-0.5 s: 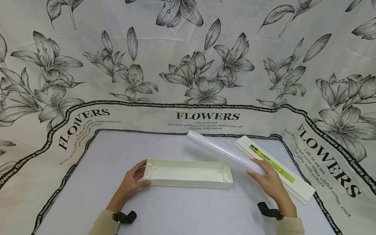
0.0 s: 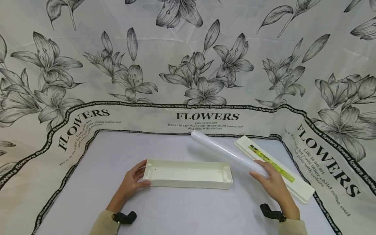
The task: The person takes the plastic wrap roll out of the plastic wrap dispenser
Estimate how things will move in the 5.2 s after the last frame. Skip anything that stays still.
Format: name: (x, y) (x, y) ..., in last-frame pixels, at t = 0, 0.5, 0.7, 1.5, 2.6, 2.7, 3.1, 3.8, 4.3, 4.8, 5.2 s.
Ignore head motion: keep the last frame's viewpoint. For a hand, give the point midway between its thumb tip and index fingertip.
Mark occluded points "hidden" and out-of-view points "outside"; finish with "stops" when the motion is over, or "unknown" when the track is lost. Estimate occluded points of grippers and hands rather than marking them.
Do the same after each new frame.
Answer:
plastic wrap roll: (230, 154) (232, 154) (232, 155) (235, 158) (239, 162) (240, 162) (241, 163) (243, 164) (244, 166) stops
right hand: (257, 165) (259, 166) (259, 167) (261, 172) (264, 176) (264, 176) (266, 177) (267, 178) (269, 180) stops

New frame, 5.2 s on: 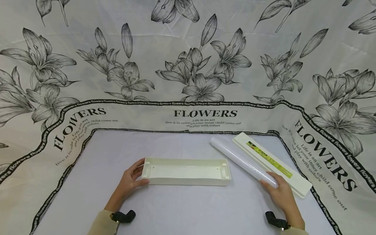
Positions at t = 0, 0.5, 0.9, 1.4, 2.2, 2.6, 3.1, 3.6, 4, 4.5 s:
plastic wrap roll: (244, 163) (245, 162) (247, 162) (248, 162) (251, 162) stops
right hand: (268, 176) (269, 176) (270, 175) (272, 175) stops

